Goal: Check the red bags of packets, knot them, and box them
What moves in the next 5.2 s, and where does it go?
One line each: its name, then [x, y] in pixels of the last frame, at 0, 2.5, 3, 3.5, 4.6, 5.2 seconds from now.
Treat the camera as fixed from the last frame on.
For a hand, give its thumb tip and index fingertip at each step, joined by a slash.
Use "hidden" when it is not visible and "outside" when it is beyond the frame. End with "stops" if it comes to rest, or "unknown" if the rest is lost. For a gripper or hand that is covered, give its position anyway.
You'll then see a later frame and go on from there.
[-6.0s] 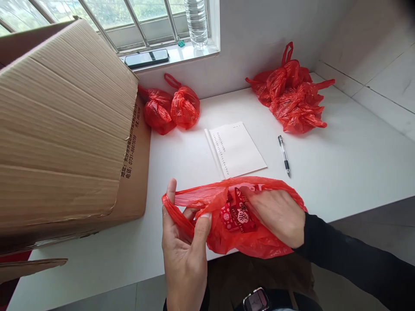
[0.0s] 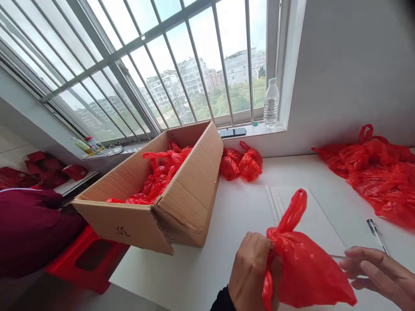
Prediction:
red plastic bag of packets: [384, 180] [394, 170] [402, 170] [378, 186] [325, 280] [319, 274]

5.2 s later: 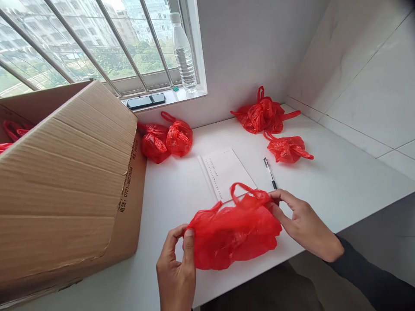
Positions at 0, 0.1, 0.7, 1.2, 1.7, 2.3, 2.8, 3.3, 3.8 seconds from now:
red plastic bag of packets: [233, 233] [233, 233] [232, 235] [225, 245] [243, 241] [249, 244] [241, 245] [251, 243] [240, 247]
left hand: [196, 232]/[196, 228] [196, 233]/[191, 222] [179, 239]/[183, 227] [174, 240]/[177, 228] [235, 237]/[218, 208] [231, 234]/[221, 219] [203, 233]/[204, 236] [228, 230]/[219, 209] [201, 249]/[196, 251]
right hand: [266, 204]/[263, 206] [267, 204]/[265, 203] [290, 199]/[294, 176] [247, 221]/[253, 231] [259, 243]/[251, 249] [254, 237]/[240, 232] [254, 232]/[242, 221] [250, 237]/[243, 238] [248, 226]/[258, 237]

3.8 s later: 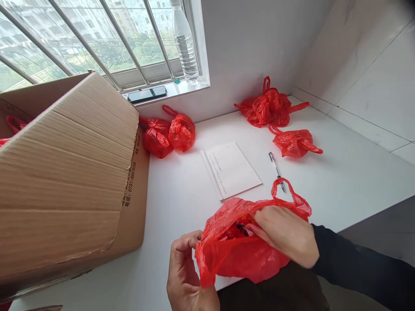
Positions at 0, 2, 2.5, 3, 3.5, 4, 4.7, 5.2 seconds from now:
red plastic bag of packets: [245, 242] [238, 247] [244, 248] [254, 248] stops
left hand: [206, 244]/[201, 245] [192, 250]/[193, 239] [196, 249]/[199, 238] [209, 254]/[209, 246] [208, 249]/[210, 240] [207, 251]/[206, 245] [209, 250]/[213, 248] [211, 253]/[211, 250]

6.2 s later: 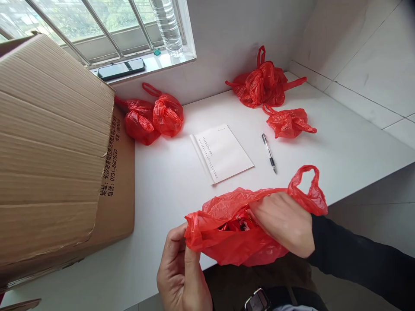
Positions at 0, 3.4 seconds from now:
red plastic bag of packets: [240, 227] [252, 220]
right hand: [266, 214]/[265, 224] [300, 286]/[251, 208]

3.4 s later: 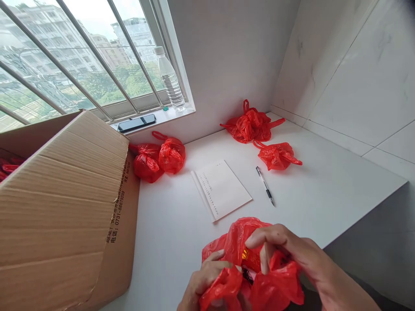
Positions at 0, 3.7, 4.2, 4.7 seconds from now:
red plastic bag of packets: [250, 266] hidden [242, 266] [239, 273]

